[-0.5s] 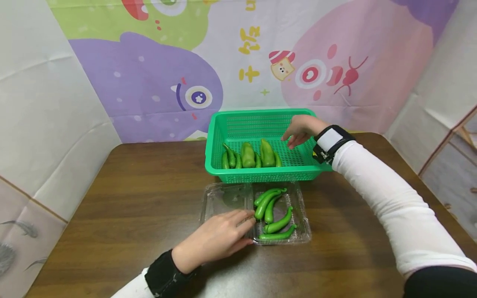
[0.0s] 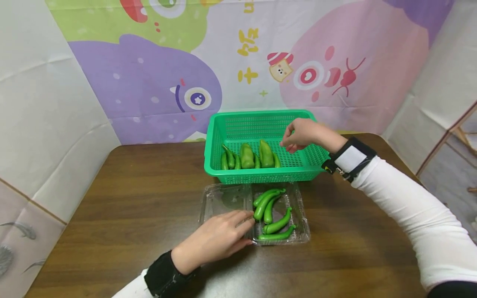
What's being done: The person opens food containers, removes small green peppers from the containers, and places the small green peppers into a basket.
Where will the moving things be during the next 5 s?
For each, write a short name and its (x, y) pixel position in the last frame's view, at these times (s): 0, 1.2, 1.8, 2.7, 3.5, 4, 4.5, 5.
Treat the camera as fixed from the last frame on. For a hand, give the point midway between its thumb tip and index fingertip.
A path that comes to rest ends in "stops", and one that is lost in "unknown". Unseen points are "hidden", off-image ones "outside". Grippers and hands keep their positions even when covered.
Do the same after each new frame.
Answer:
small green pepper: (281, 223) (280, 224) (276, 222) (271, 222) (271, 219) (270, 217) (266, 217) (269, 212)
right hand: (279, 146) (281, 210) (277, 208) (269, 195) (268, 193) (267, 200) (264, 204) (265, 200)

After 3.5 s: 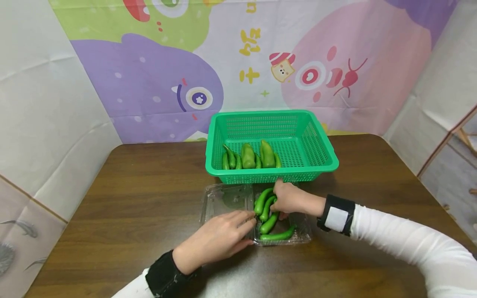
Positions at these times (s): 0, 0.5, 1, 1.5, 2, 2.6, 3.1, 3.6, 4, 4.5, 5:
small green pepper: (272, 219) (271, 217) (267, 217) (270, 212) (276, 206) (283, 183) (280, 158) (275, 140) (274, 133) (277, 132) (280, 134)
right hand: (269, 193) (268, 200) (265, 204) (266, 200) (271, 193) (278, 172) (275, 149) (269, 133) (269, 127) (272, 126) (274, 129)

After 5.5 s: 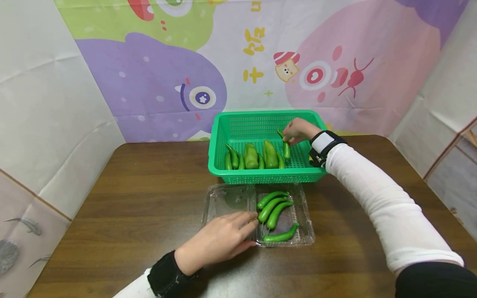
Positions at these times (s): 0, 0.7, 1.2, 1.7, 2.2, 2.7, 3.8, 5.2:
small green pepper: (286, 145) (289, 157) (288, 162) stops
right hand: (279, 138) (281, 150) (281, 156) (280, 154) (280, 154) (284, 147) (282, 159) (284, 220)

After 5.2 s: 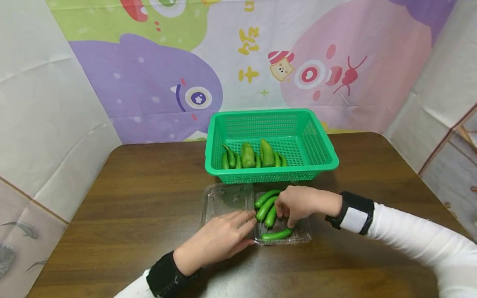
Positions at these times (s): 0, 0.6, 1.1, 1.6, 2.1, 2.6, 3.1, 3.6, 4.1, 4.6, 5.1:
small green pepper: (281, 235) (280, 234) (277, 228) (278, 227) (279, 237) (279, 236) (278, 236) (277, 220) (278, 217) (288, 216) (280, 209)
right hand: (281, 219) (282, 229) (277, 223) (275, 223) (275, 230) (275, 231) (273, 233) (269, 219) (272, 213) (276, 208) (271, 200)

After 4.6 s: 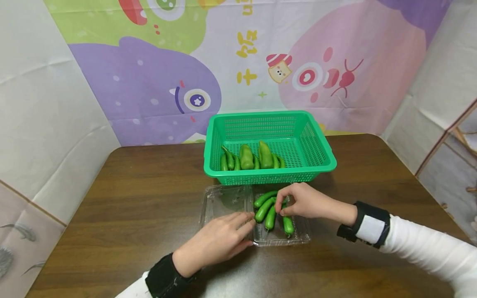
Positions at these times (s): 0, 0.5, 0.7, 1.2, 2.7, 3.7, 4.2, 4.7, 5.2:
small green pepper: (286, 217) (279, 210) (278, 206) (279, 188) (270, 128) (278, 123) (281, 135) (286, 151) (289, 158)
right hand: (275, 209) (270, 201) (269, 197) (269, 181) (264, 124) (272, 119) (275, 130) (277, 145) (281, 151)

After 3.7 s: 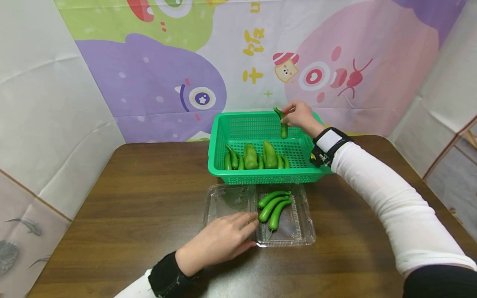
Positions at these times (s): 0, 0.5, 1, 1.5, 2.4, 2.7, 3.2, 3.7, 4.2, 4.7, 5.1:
small green pepper: (283, 123) (287, 135) (291, 151) (294, 158) (291, 162) stops
right hand: (278, 119) (280, 130) (282, 145) (286, 151) (286, 158) (284, 157) (283, 156) (284, 149) (285, 143) (285, 158) (282, 176)

